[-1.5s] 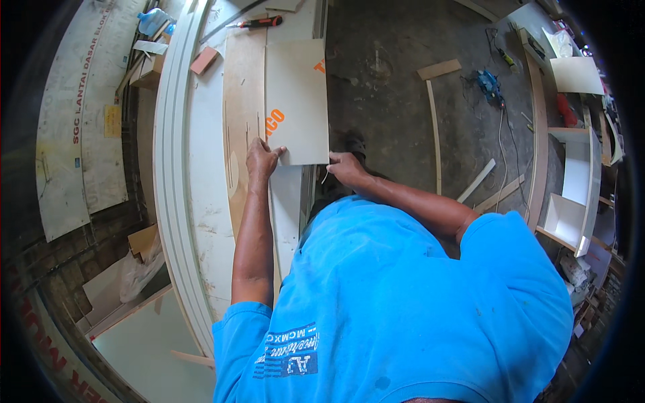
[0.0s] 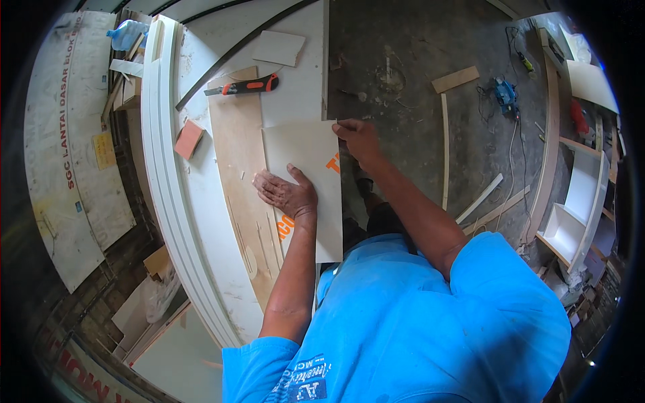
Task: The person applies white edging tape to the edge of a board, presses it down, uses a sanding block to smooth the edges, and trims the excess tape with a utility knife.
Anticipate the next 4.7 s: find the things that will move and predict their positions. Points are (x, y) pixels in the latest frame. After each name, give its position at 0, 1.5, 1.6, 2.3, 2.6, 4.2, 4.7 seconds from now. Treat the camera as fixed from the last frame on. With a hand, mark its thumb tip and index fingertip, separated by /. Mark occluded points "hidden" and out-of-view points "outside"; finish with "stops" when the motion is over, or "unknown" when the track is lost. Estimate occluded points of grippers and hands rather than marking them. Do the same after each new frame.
white wooden sanding block: (279, 47) (279, 47) (279, 47) (359, 123) (410, 266) (353, 198) (346, 135)
left hand: (291, 167)/(260, 171) (292, 169)/(261, 173) (293, 167)/(262, 171) (292, 168)/(258, 170) (407, 285)/(401, 247) (298, 116)/(292, 123) (299, 116)/(289, 119)
right hand: (334, 126)/(335, 126) (330, 130)/(339, 109) (313, 59)/(323, 44) (373, 106)/(366, 99) (414, 237)/(407, 223) (346, 194)/(344, 175) (343, 126)/(336, 116)

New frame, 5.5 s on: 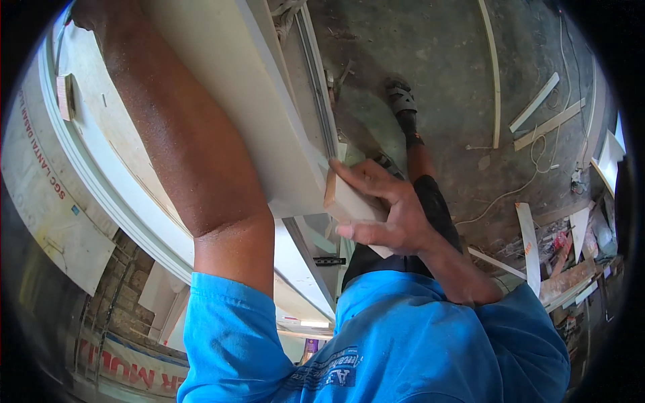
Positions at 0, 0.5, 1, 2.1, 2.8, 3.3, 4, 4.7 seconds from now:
white laminated board with orange lettering: (247, 96) (218, 83) (200, 46) (241, 80) (212, 58) (197, 33) (189, 62) (254, 64)
white wooden sanding block: (358, 210) (354, 203) outside (358, 198) (351, 172) outside (506, 48) hidden
right hand: (345, 236)/(336, 171) (344, 219)/(325, 156) outside (342, 214)/(333, 144) (332, 193)/(322, 126) unknown

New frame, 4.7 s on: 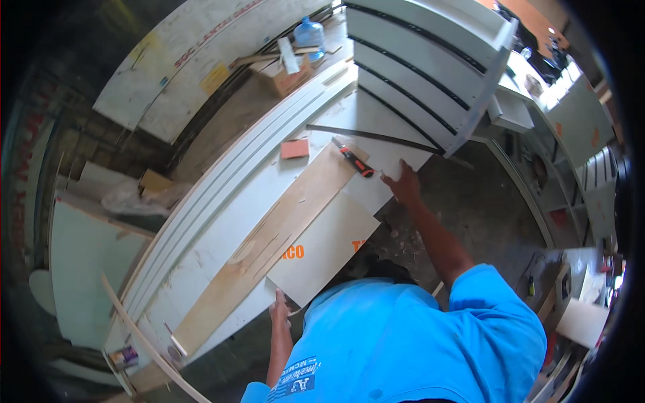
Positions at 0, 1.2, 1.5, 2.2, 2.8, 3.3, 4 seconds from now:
white laminated board with orange lettering: (322, 248) (257, 233) (258, 245) (268, 245) stops
orange and black utility knife: (354, 159) (354, 159) (354, 159) (347, 154) (339, 200) (315, 217) (313, 221)
left hand: (277, 290)/(286, 300) (224, 267)/(213, 265) (232, 281)/(222, 277) (253, 269)/(241, 266) (284, 225)/(276, 215) (287, 224)/(276, 215) (288, 225)/(277, 222)
right hand: (382, 179)/(403, 159) (296, 190)/(299, 184) (289, 210)/(293, 194) (352, 168)/(355, 156) (333, 191)/(333, 197) (312, 220)/(319, 219) (321, 230)/(320, 226)

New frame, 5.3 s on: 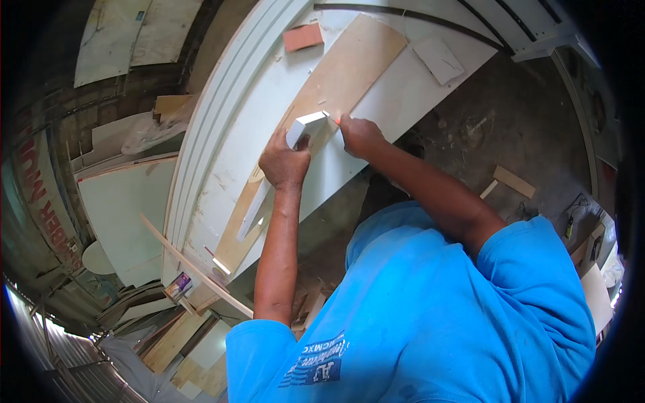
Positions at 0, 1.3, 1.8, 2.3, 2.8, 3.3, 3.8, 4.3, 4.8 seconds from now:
white laminated board with orange lettering: (277, 169) (290, 182) (218, 209) (264, 169) (268, 170) (263, 172) (266, 174) stops
orange and black utility knife: (339, 123) (351, 139) (409, 133) (388, 140) (333, 135) (320, 131) (325, 133) (322, 128) (316, 129)
left hand: (304, 138)/(289, 135) (257, 194)/(272, 191) (227, 226)/(216, 216) (250, 193)/(249, 170) (280, 156)/(265, 145) (295, 138)/(278, 132) (295, 139)/(276, 136) stops
right hand: (349, 136)/(349, 129) (327, 130)/(334, 127) (397, 109)/(396, 117) (375, 120)/(379, 126) (333, 134)/(344, 132) (327, 135)/(333, 131) (337, 145)/(339, 139) (335, 134)/(336, 130) (329, 137)/(331, 130)

